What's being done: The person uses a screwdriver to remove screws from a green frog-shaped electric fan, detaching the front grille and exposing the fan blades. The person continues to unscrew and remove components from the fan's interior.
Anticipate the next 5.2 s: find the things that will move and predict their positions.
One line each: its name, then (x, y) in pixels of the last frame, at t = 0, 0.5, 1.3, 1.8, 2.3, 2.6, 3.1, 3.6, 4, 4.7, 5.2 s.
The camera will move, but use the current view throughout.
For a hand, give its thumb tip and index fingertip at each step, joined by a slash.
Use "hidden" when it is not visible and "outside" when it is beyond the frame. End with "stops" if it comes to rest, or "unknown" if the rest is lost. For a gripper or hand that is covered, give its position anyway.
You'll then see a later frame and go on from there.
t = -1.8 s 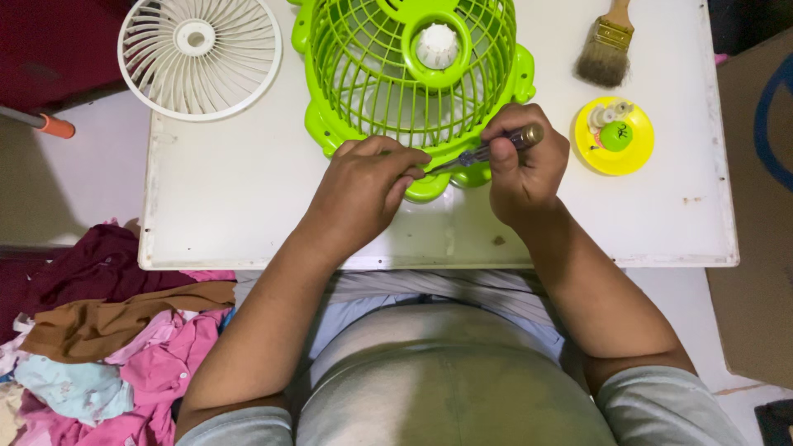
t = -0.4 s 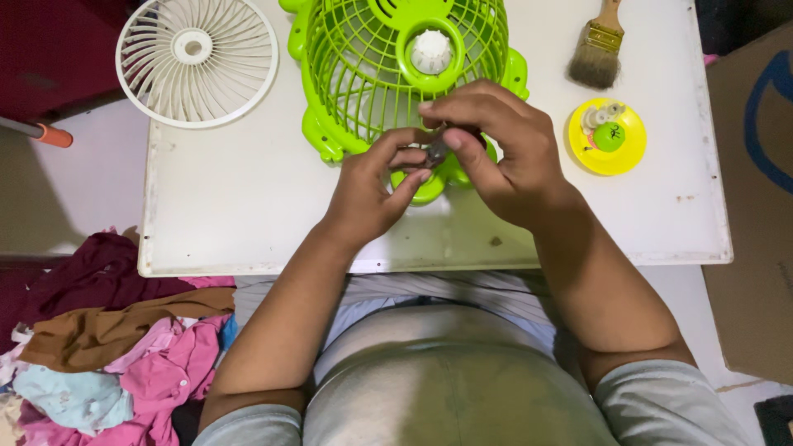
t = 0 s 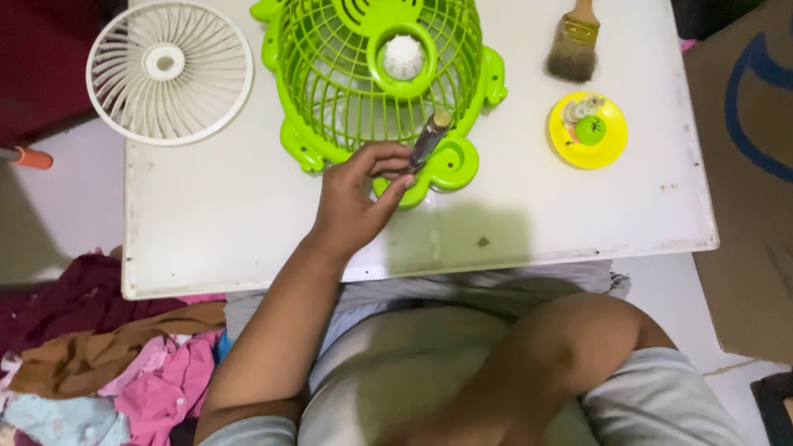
brass-capped screwdriver: (424, 146) (426, 155) (421, 151) (418, 157) (415, 158) (421, 174) (427, 176) (431, 175) (433, 164) (428, 159) (429, 165)
left hand: (411, 180)/(405, 151) (410, 185)/(407, 163) (408, 182)/(407, 153) (411, 186)/(413, 164) (410, 188)/(414, 175) (419, 195)/(419, 166) (416, 192)/(416, 175) (414, 194)/(415, 171) (418, 195)/(416, 167) (415, 191)/(412, 159) (416, 188)/(415, 161)
right hand: (398, 270)/(402, 235) (370, 304)/(367, 274) (355, 268)/(353, 228) (413, 167)/(410, 142) (413, 174)/(414, 150) (399, 180)/(420, 169) (423, 181)/(417, 166) (408, 182)/(425, 159) (411, 174)/(417, 160) (418, 180)/(413, 163) (422, 185)/(412, 169)

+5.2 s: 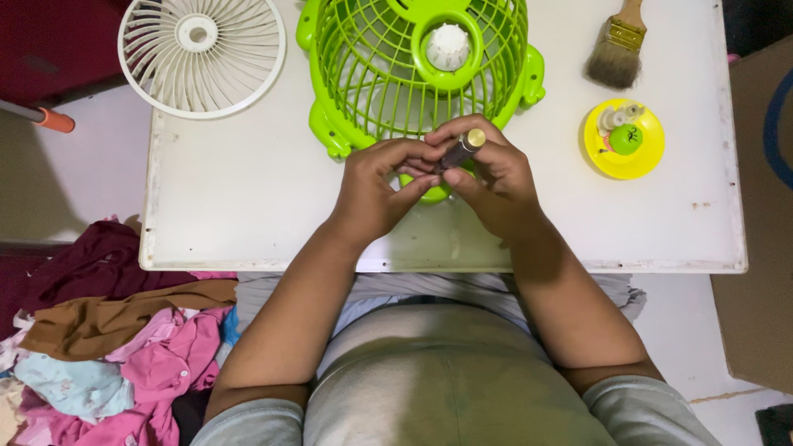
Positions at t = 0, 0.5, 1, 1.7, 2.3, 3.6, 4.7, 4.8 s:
green frog-shaped fan: (419, 67) (419, 67) (419, 67) (419, 67) (419, 67) (419, 67) (437, 68) (435, 54)
brass-capped screwdriver: (454, 156) (456, 146) (453, 159) (459, 160) (453, 159) (570, 117) (588, 86) (606, 79)
left hand: (437, 178)/(440, 151) (437, 180)/(437, 153) (438, 180)/(432, 158) (433, 182)/(438, 157) (437, 182)/(433, 159) (425, 190)/(422, 154) (347, 165)/(312, 123) (345, 159)/(302, 117)
right hand: (445, 176)/(437, 159) (432, 166)/(444, 153) (447, 176)/(427, 158) (444, 177)/(429, 156) (433, 175)/(431, 164) (543, 147)/(527, 138) (547, 113)/(574, 70) (560, 101)/(584, 59)

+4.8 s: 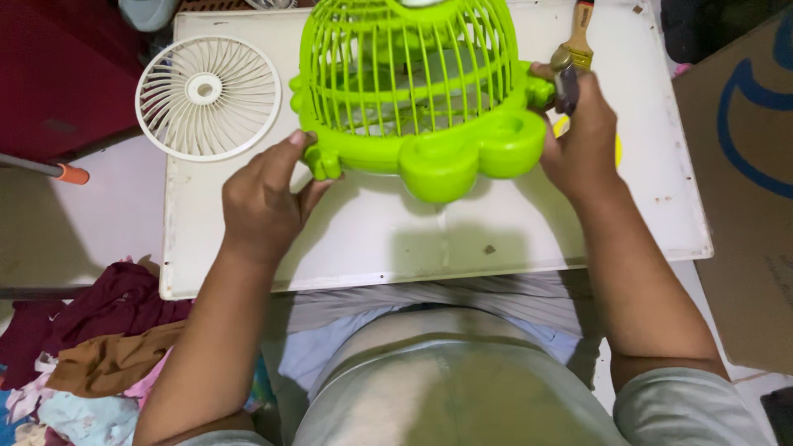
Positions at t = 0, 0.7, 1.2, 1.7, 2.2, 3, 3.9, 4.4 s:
green frog-shaped fan: (411, 77) (425, 85) (405, 105) (382, 100) (374, 98) (375, 97) (374, 98) (382, 100)
brass-capped screwdriver: (566, 89) hidden hidden (618, 120) (708, 108) (651, 87) (639, 113) (640, 81)
small round green knob: (586, 142) (586, 142) (586, 142) (593, 143) (652, 113) (580, 151) stops
small white plastic nut: (574, 128) (574, 128) (574, 128) (574, 128) (574, 128) hidden (610, 136) hidden
left hand: (336, 174)/(294, 137) (287, 68)/(193, 2) (272, 23)/outside (262, 19)/outside (250, 26)/outside (248, 28)/(229, 7) (253, 38)/(230, 12) (256, 43)/(233, 9)
right hand: (529, 111)/(544, 73) (570, 19)/(580, 11) (535, 19)/(555, 16) (584, 169)/(609, 142) (645, 132)/(686, 126) (598, 116)/(633, 113) (611, 146)/(633, 139) (592, 99)/(623, 102)

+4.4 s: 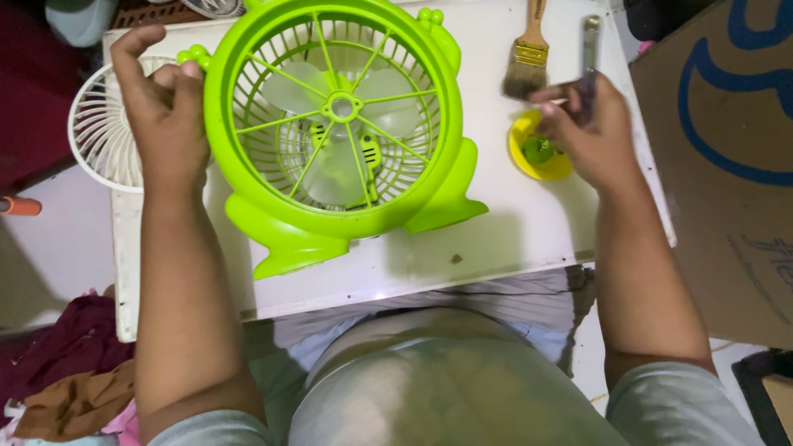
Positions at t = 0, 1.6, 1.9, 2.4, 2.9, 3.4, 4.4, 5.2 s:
green frog-shaped fan: (335, 120) hidden (359, 27) (378, 61) (382, 133) stops
brass-capped screwdriver: (587, 84) hidden hidden (545, 103) (492, 170) (486, 161) (622, 153) (582, 156)

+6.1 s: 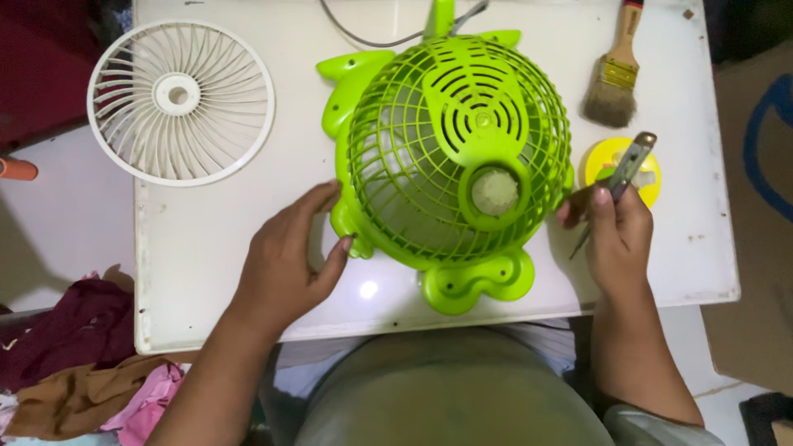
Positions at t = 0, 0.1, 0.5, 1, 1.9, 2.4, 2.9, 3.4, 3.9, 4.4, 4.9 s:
green frog-shaped fan: (455, 155) (459, 160) (478, 152) (488, 152) (472, 132) (465, 134) (456, 142) (460, 150) stops
brass-capped screwdriver: (616, 186) (623, 181) (674, 216) (648, 218) (655, 71) (665, 146) (667, 206) (584, 209) (603, 205) (586, 199) (582, 207)
left hand: (346, 242)/(331, 185) (358, 264)/(351, 212) (332, 213)/(319, 165) (323, 172)/(313, 131) (362, 216)/(347, 208) (365, 222)/(354, 213) (357, 228)/(348, 210) (454, 239)/(441, 205) (598, 224)/(650, 182) (621, 222)/(646, 187) (628, 230)/(677, 168)
right hand: (604, 188)/(584, 197) (610, 182)/(589, 188) (656, 218)/(635, 229) (632, 217)/(614, 218) (637, 78)/(623, 87) (722, 149)/(691, 143) (680, 206)/(649, 197) (555, 210)/(564, 204) (560, 214)/(546, 186) (549, 210)/(563, 203) (538, 207)/(559, 210)

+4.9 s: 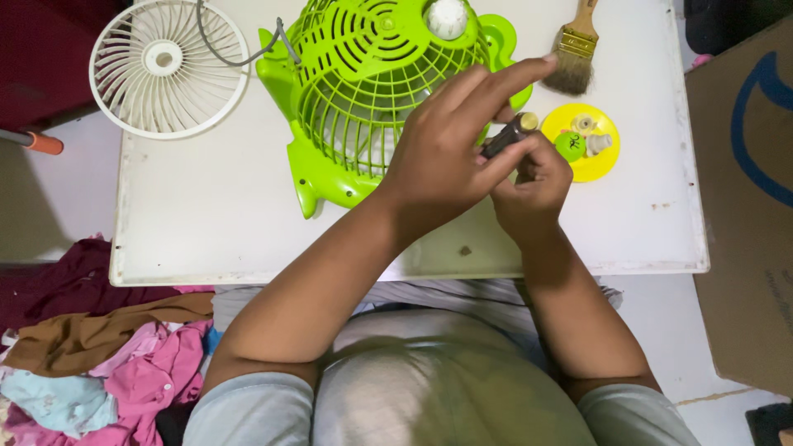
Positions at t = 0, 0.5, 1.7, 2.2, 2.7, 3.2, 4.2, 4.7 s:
left hand: (528, 147)/(545, 69) (500, 158)/(543, 129) (521, 143)/(551, 113) (510, 139)/(541, 104) (494, 143)/(549, 107) (501, 151)/(546, 116) (508, 141)/(531, 99) (500, 141)/(529, 101)
right hand: (480, 155)/(498, 156) (479, 173)/(490, 148) (475, 159)/(487, 145) (474, 169)/(481, 158) (478, 169)/(481, 161) (476, 169)/(480, 156) (468, 176)/(475, 159) (476, 173)/(473, 158)

